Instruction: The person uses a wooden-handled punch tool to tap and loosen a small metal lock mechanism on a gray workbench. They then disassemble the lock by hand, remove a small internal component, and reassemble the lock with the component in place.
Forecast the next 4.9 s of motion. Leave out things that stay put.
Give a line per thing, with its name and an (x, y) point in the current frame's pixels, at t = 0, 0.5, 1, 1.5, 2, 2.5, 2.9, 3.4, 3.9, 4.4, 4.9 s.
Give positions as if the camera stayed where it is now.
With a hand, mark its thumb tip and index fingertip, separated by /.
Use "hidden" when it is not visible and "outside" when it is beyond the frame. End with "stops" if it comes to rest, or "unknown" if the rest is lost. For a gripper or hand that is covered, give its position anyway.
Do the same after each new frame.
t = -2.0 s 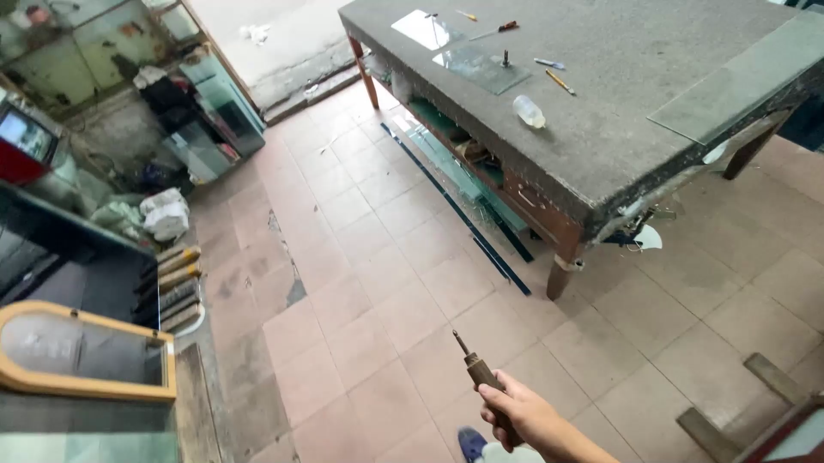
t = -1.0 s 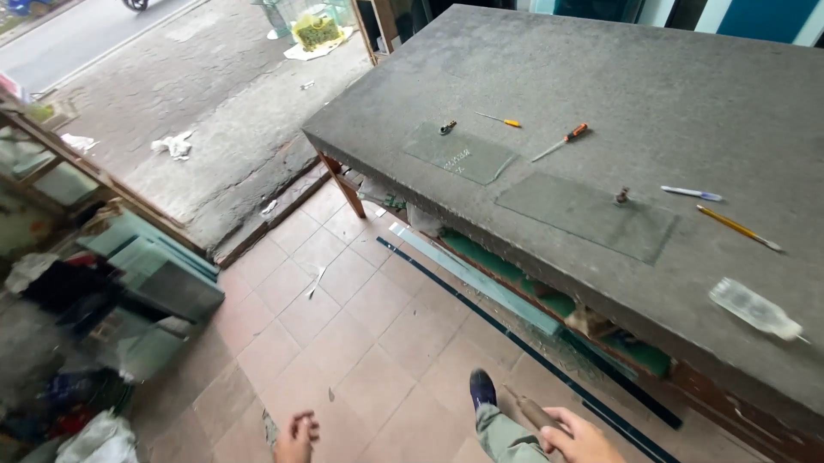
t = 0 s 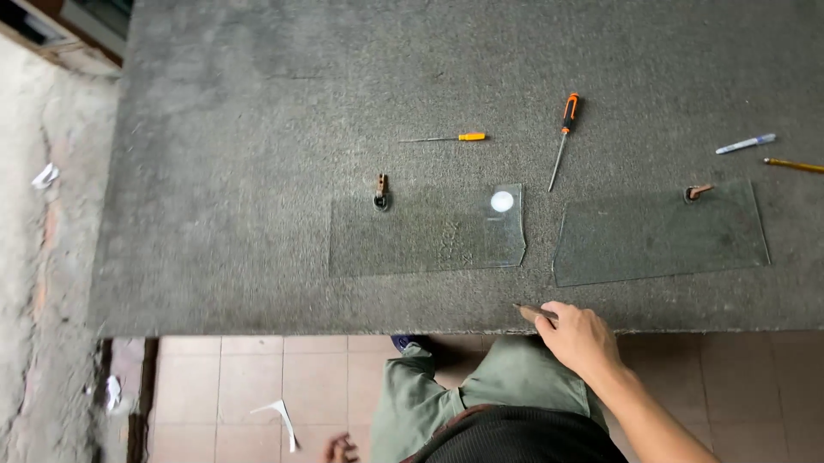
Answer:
wooden-handled screwdriver: (538, 315) (543, 316) (442, 218) (414, 208) (411, 205) (409, 201) (417, 198) (415, 197) (415, 199) (432, 206) (427, 204)
left hand: (327, 418)/(335, 413) (352, 288)/(356, 280) (391, 210)/(372, 194) (386, 202)/(376, 195) (381, 196)/(375, 193) stops
right hand: (543, 317)/(545, 308) (541, 315)/(550, 309) (443, 227)/(449, 213) (410, 211)/(421, 202) (406, 207)/(419, 199) (402, 204)/(413, 200) (413, 196)/(420, 197) (408, 201)/(419, 194) (410, 204)/(419, 194) (428, 199)/(437, 206) (421, 206)/(432, 202)

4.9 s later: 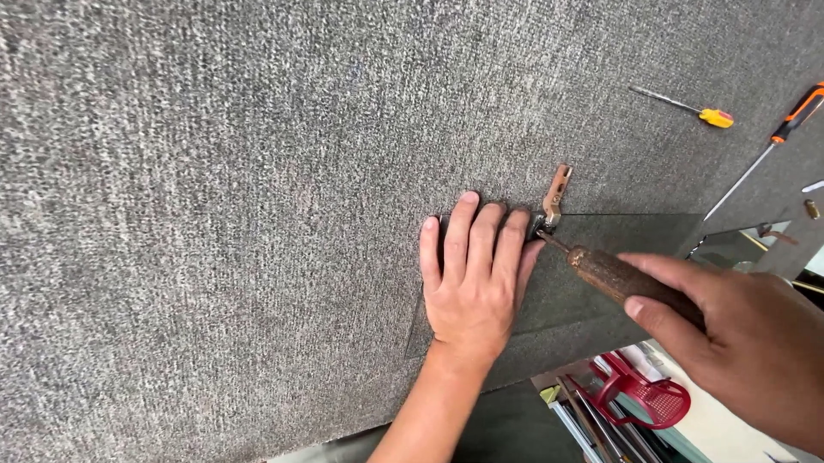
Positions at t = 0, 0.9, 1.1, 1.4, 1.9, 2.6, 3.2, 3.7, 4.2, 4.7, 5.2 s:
wooden-handled screwdriver: (623, 282) (591, 275) (613, 286) (621, 299) (631, 297) (638, 296) (645, 317) (633, 299) (654, 297) (669, 299) (626, 285)
left hand: (544, 234)/(522, 212) (578, 279)/(587, 309) (585, 271)/(580, 310) (583, 279)/(588, 309) (591, 274)/(631, 291) (602, 288)/(637, 271) (611, 294)/(638, 242) (595, 286)/(621, 294) (604, 292)/(624, 257) (535, 306)/(538, 284) (513, 252)/(511, 209)
right hand: (634, 305)/(615, 262) (622, 327)/(607, 262) (608, 325)/(633, 248) (640, 323)/(645, 291) (627, 334)/(652, 268) (672, 320)/(686, 283) (642, 354)/(679, 302) (655, 336)/(663, 313) (667, 321)/(699, 278) (681, 313)/(684, 257) (642, 323)/(642, 270)

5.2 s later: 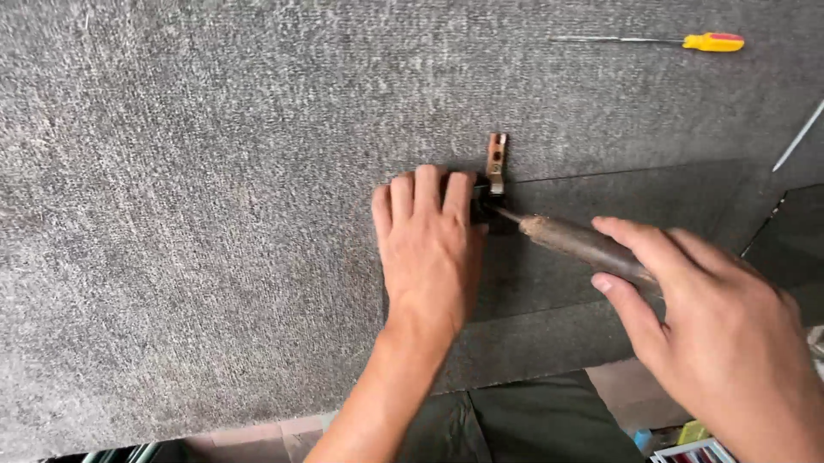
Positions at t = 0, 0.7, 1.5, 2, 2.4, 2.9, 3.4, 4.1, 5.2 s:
wooden-handled screwdriver: (582, 244) (622, 269) (617, 251) (604, 255) (617, 248) (609, 248) (569, 238) (617, 239) (666, 286)
rusty metal hinge with black base: (494, 175) (503, 176) (495, 181) (495, 181) (495, 181) (495, 181) (495, 181) (495, 181) (493, 145)
left hand: (480, 227)/(460, 184) (497, 214)/(488, 162) (510, 203)/(477, 185) (507, 206)/(474, 185) (508, 206)/(472, 186) (507, 204)/(470, 188) (562, 257)/(575, 269) (604, 254)/(619, 229) (474, 200)/(524, 175)
right hand: (603, 283)/(599, 226) (635, 301)/(649, 262) (613, 277)/(643, 234) (597, 275)/(621, 236) (617, 277)/(643, 232) (600, 272)/(632, 236) (626, 287)/(572, 251) (621, 274)/(640, 194) (707, 320)/(683, 302)

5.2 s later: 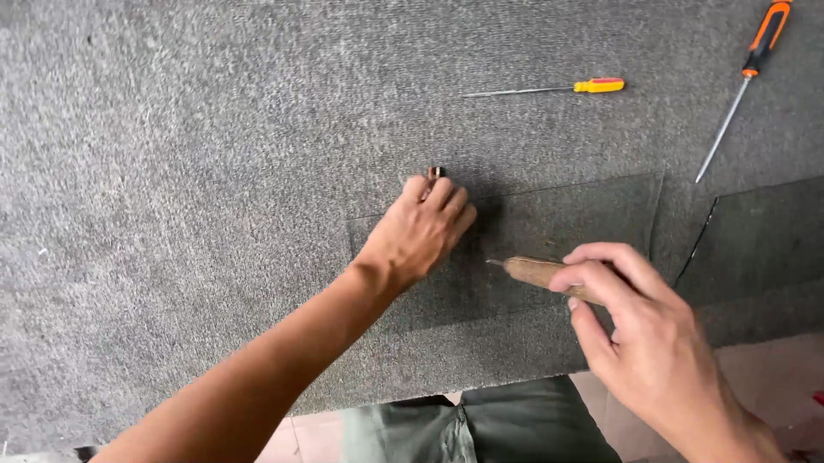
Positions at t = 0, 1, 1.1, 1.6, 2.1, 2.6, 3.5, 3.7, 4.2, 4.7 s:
wooden-handled screwdriver: (546, 275) (486, 234) (485, 235) (486, 233) (470, 242) (487, 242) (457, 231) (481, 246) (482, 252) (491, 224)
rusty metal hinge with black base: (434, 180) (440, 198) stops
left hand: (426, 224)/(467, 202) (435, 226)/(404, 209) (436, 226)/(404, 208) (433, 224)/(404, 210) (428, 222)/(403, 210) (424, 223)/(402, 211) (446, 254)/(416, 220) (461, 268)/(452, 209) (450, 261)/(442, 219) (435, 241)/(418, 224)
right hand: (579, 300)/(558, 287) (484, 249)/(497, 221) (485, 249)/(498, 222) (486, 247)/(499, 218) (458, 258)/(468, 231) (473, 261)/(500, 228) (481, 259)/(444, 233) (461, 261)/(449, 223) (486, 286)/(468, 245) (519, 244)/(497, 220)

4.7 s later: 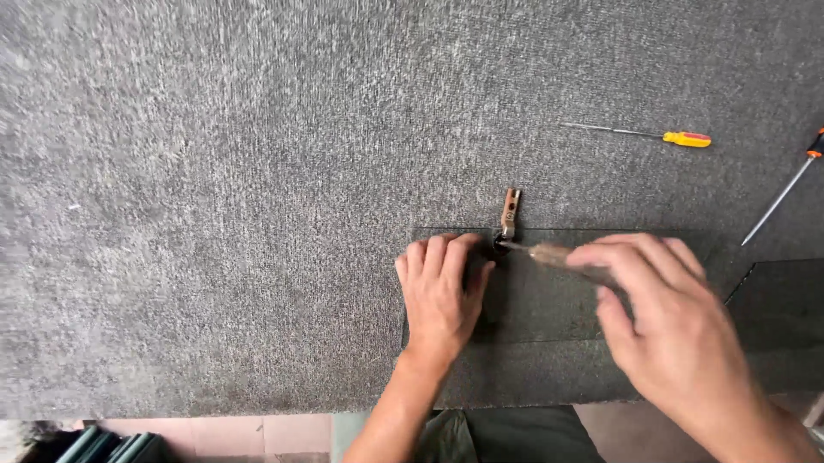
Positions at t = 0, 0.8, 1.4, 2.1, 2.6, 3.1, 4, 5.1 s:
wooden-handled screwdriver: (564, 260) (613, 188) stops
rusty metal hinge with black base: (509, 220) (509, 220) (509, 220) (509, 220) (509, 220) (502, 244) (492, 267) (511, 332)
broken glass pane: (547, 287) (547, 287) (547, 287) (547, 287) (547, 287) (555, 283) (554, 289) (574, 319)
left hand: (490, 262)/(476, 241) (471, 244)/(464, 235) (486, 236)/(469, 240) (473, 223)/(465, 238) (460, 256)/(451, 237) (485, 269)/(476, 245) (474, 275)/(478, 247) (480, 312)/(483, 301)
right hand: (603, 289)/(583, 260) (509, 248)/(509, 233) (499, 249)/(498, 238) (524, 218)/(525, 214) (515, 261)/(519, 227) (511, 268)/(518, 263) (496, 281)/(504, 284) (508, 344)/(513, 359)

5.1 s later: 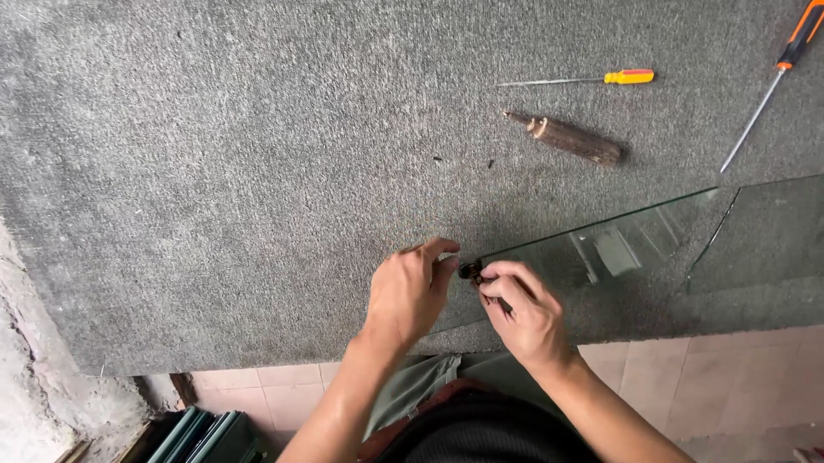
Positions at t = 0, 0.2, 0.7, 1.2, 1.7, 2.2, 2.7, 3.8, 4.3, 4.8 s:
rusty metal hinge with black base: (475, 275) (471, 301) (488, 317) (520, 238) (536, 223) (466, 251) (463, 283) (483, 267) (462, 218) (457, 211)
small D-shaped hinge cap: hidden (458, 278) (461, 284) (445, 256) (426, 245) (450, 238) (457, 256) (407, 278) (374, 239) (368, 242)
broken glass pane: (560, 268) (561, 275) (562, 282) (546, 270) (530, 272) stops
left hand: (455, 263)/(458, 255) (456, 270)/(464, 273) (455, 268)/(464, 289) (444, 246)/(447, 258) (418, 240)/(434, 239) (441, 233)/(456, 229) (459, 280)/(468, 233) (393, 282)/(402, 270) (379, 225)/(364, 218) (357, 307)/(350, 309)
right hand: (482, 289)/(484, 300) (472, 311)/(476, 326) (491, 324)/(498, 330) (518, 242)/(531, 229) (534, 233)/(544, 210) (468, 251)/(468, 242) (473, 276)/(487, 263) (504, 274)/(509, 249) (490, 232)/(487, 212) (488, 231)/(483, 212)

